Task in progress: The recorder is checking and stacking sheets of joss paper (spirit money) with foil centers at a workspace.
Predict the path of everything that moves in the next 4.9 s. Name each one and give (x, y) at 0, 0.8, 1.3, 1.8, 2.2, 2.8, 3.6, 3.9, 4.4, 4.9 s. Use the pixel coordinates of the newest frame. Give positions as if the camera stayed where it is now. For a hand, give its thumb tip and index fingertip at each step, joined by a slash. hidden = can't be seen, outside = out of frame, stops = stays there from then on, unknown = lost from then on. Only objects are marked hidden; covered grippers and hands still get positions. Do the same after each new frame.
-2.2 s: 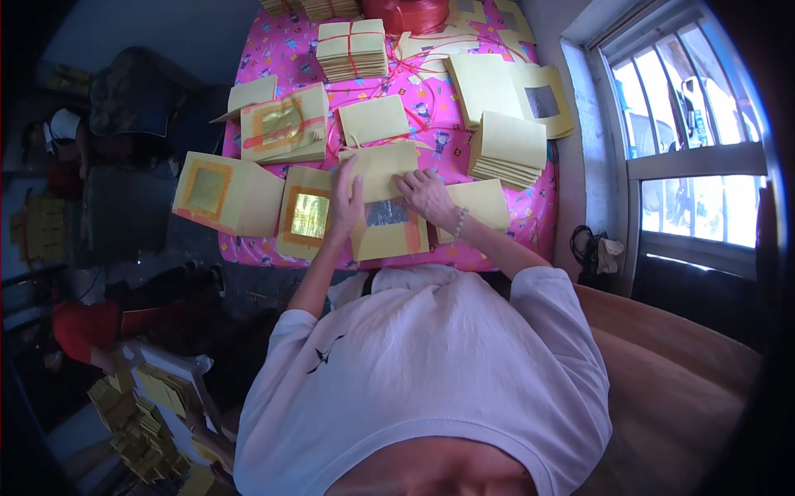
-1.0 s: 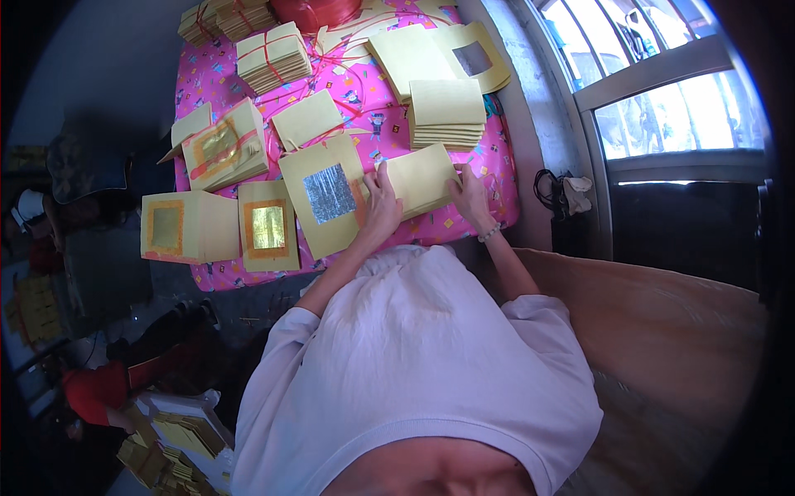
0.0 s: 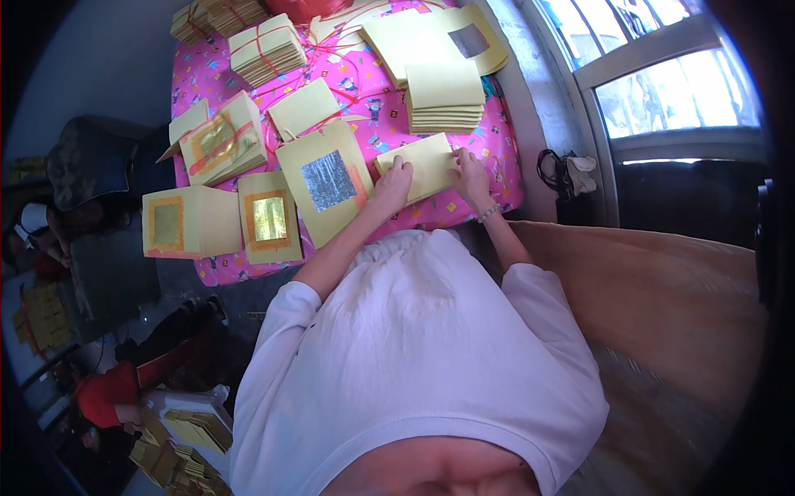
sheaf of silver-foil joss paper: (327, 182) (331, 180) (330, 182) (332, 182) (330, 182) (320, 158) (324, 162) stops
left hand: (400, 187)/(406, 173) (358, 234)/(347, 210) (355, 226)/(350, 222) (355, 224)/(350, 221) (351, 223)/(346, 220) (348, 180)/(329, 150) unknown
right hand: (451, 172)/(455, 154) (381, 222)/(372, 202) (379, 214)/(384, 206) (378, 211)/(382, 206) (372, 206)/(378, 200) (342, 127)/(353, 123) (340, 130)/(348, 122) (333, 142)/(325, 133) (350, 159)/(350, 149) (359, 167)/(360, 158)

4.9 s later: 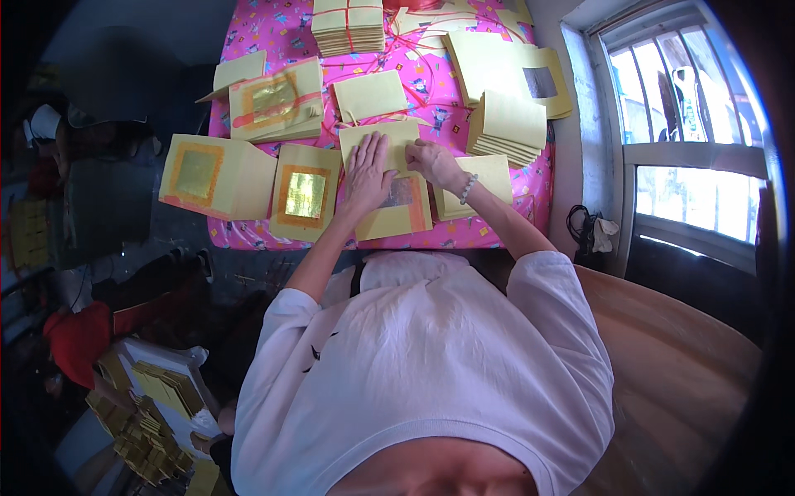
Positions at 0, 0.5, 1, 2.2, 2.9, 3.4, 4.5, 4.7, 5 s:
stack of folded yellow joss paper: (472, 206) (472, 206) (472, 206) (472, 206) (467, 195) (466, 189) (502, 193) stops
sheaf of silver-foil joss paper: (381, 149) (381, 148) (380, 142) (461, 179) (453, 184) (456, 182) hidden hidden hidden
left hand: (395, 170)/(382, 135) (390, 170)/(380, 136) (386, 167)/(384, 134) (454, 207)/(474, 185) (471, 231)/(461, 225) (454, 195)/(441, 192) (486, 211)/(458, 189) stops
right hand: (410, 168)/(413, 160) (408, 178)/(410, 160) (405, 172)/(408, 163) (487, 190)/(491, 173) (482, 194)/(479, 192) (479, 202)/(476, 201) (503, 219)/(499, 210) stops

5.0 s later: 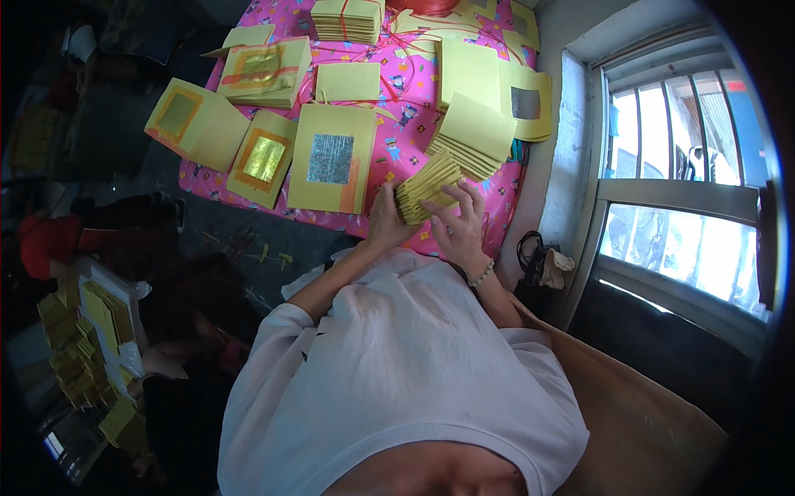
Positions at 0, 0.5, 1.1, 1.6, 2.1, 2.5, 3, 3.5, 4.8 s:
stack of folded yellow joss paper: (427, 186) (426, 187) (430, 220) (425, 226) (425, 225) (428, 220) (421, 203) (409, 211) (385, 62)
sheaf of silver-foil joss paper: hidden hidden hidden hidden hidden hidden (423, 190) (425, 191) (417, 206)
left hand: (427, 216)/(401, 182) (426, 217)/(400, 182) (417, 236)/(411, 195) (413, 245)/(410, 199) (409, 243)/(403, 202) (409, 235)/(410, 195) (419, 205)/(411, 190) (406, 196)/(403, 194) (360, 49)/(362, 58)
right hand: (434, 218)/(428, 204) (431, 215)/(423, 202) (435, 205)/(433, 195) (429, 207)/(428, 207) (430, 203)/(434, 212) (427, 196)/(432, 201) (429, 211)/(445, 195) (425, 211)/(433, 212) (414, 241)/(415, 227)

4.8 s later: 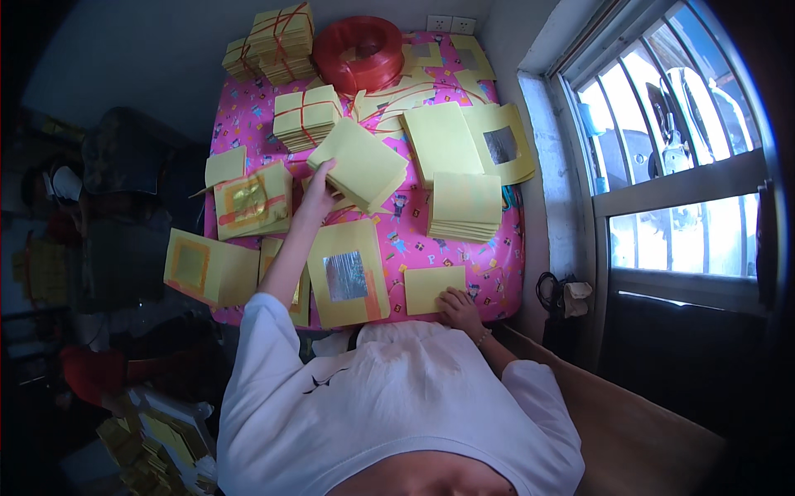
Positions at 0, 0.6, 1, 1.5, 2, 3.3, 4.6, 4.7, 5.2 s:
stack of folded yellow joss paper: (359, 165) (386, 153) (380, 151) stops
sheaf of silver-foil joss paper: (347, 274) (347, 274) (347, 274) (347, 274) (346, 272) (345, 272) (343, 245) stops
left hand: (332, 159)/(337, 161) (370, 142)/(364, 144) (361, 145)/(335, 133) (349, 297)/(343, 288) (355, 319)/(347, 308) (353, 309)/(347, 308) (319, 238)/(302, 228) (323, 240)/(309, 229) (348, 255)/(327, 238)
right hand: (442, 312)/(439, 301) (442, 316)/(442, 304) (440, 319)/(442, 302) (409, 302)/(406, 286) (384, 312)/(385, 301) (380, 303)/(382, 298) (368, 240)/(383, 243) stops

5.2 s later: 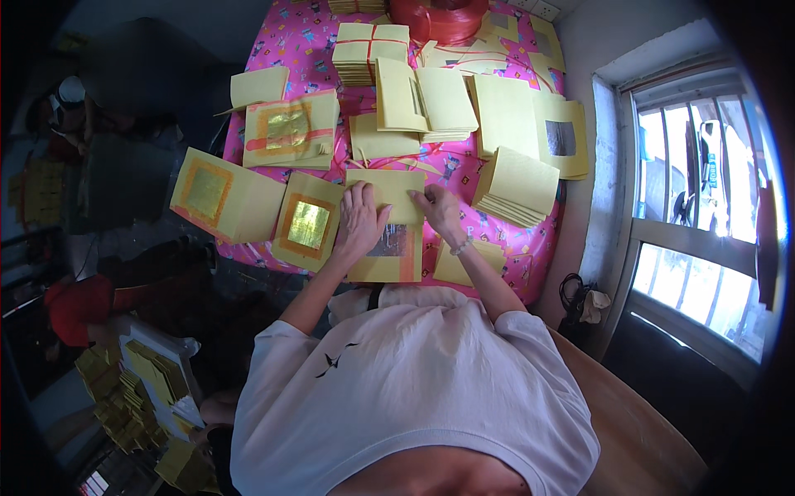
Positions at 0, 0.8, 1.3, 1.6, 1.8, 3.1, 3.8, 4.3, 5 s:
sheaf of silver-foil joss paper: (386, 196) (387, 196) (387, 199) (385, 197) (387, 198) (386, 191) (468, 262) (465, 257) (470, 264)
right hand: (413, 194)/(423, 201) (413, 192)/(424, 200) (399, 225)/(408, 220) (401, 223)/(410, 219) (401, 224)/(410, 219) (399, 219)/(410, 195) (482, 269)/(493, 265) (478, 263)/(491, 260) (494, 257)/(509, 250)

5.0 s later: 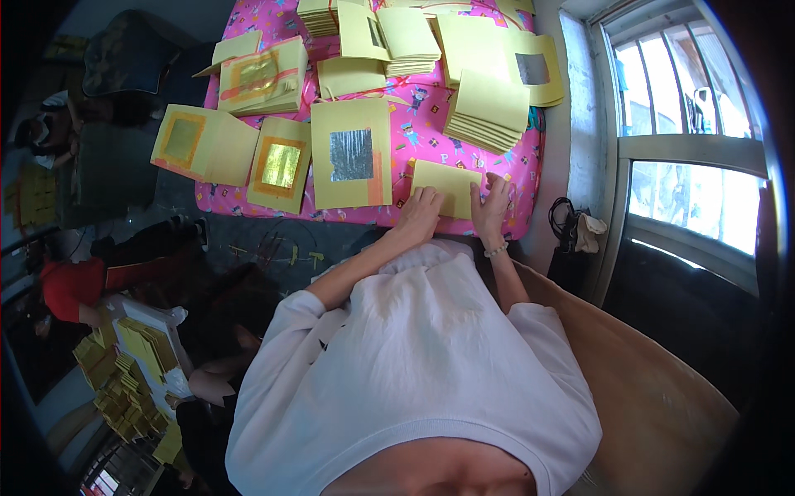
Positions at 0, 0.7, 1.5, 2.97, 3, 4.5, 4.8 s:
sheaf of silver-foil joss paper: (350, 155) (352, 154) (350, 154) (349, 114) (350, 113) (353, 126) (361, 133)
left hand: (434, 216)/(439, 200) (363, 208)/(358, 194) (363, 200)/(355, 198) (357, 143)/(359, 141) (357, 144)/(359, 141) (354, 139)/(361, 148) (336, 144)/(343, 146)
right hand: (474, 184)/(488, 177) (391, 206)/(392, 193) (389, 197)/(393, 193) (367, 174)/(365, 132) (367, 175)/(367, 132) (374, 164)/(384, 134) (397, 150)/(401, 132)

